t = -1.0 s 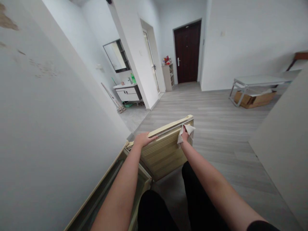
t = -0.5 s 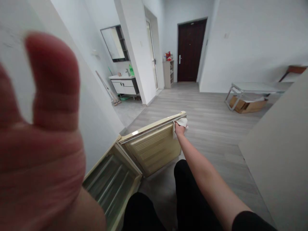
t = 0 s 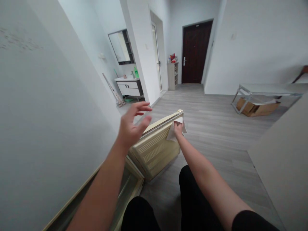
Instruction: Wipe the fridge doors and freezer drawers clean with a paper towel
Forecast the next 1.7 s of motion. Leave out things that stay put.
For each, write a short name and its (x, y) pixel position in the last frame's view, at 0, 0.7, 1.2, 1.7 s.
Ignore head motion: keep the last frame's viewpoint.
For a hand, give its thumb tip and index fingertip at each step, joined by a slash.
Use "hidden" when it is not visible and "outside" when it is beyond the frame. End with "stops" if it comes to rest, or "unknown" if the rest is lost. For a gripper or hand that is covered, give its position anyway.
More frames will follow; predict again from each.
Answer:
white paper towel: (177, 132) (164, 137) (159, 144) (154, 151)
cream and white freezer door: (156, 148) (160, 151) (163, 156) (165, 153)

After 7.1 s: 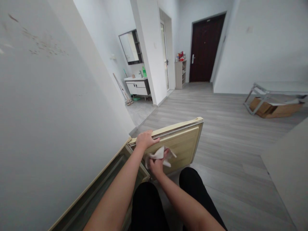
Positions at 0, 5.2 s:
cream and white freezer door: (170, 150) (179, 138)

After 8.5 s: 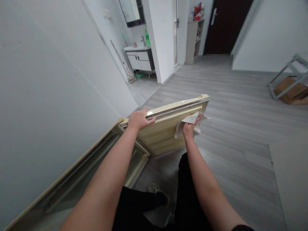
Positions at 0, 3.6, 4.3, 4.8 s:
white paper towel: (192, 123) outside (150, 223) (169, 225)
cream and white freezer door: (166, 130) (130, 196) (88, 227) (93, 210)
left hand: (155, 118)/(147, 115) outside outside outside
right hand: (184, 120)/(191, 112) (194, 215)/(185, 217) (146, 205)/(143, 204) (163, 196)/(157, 202)

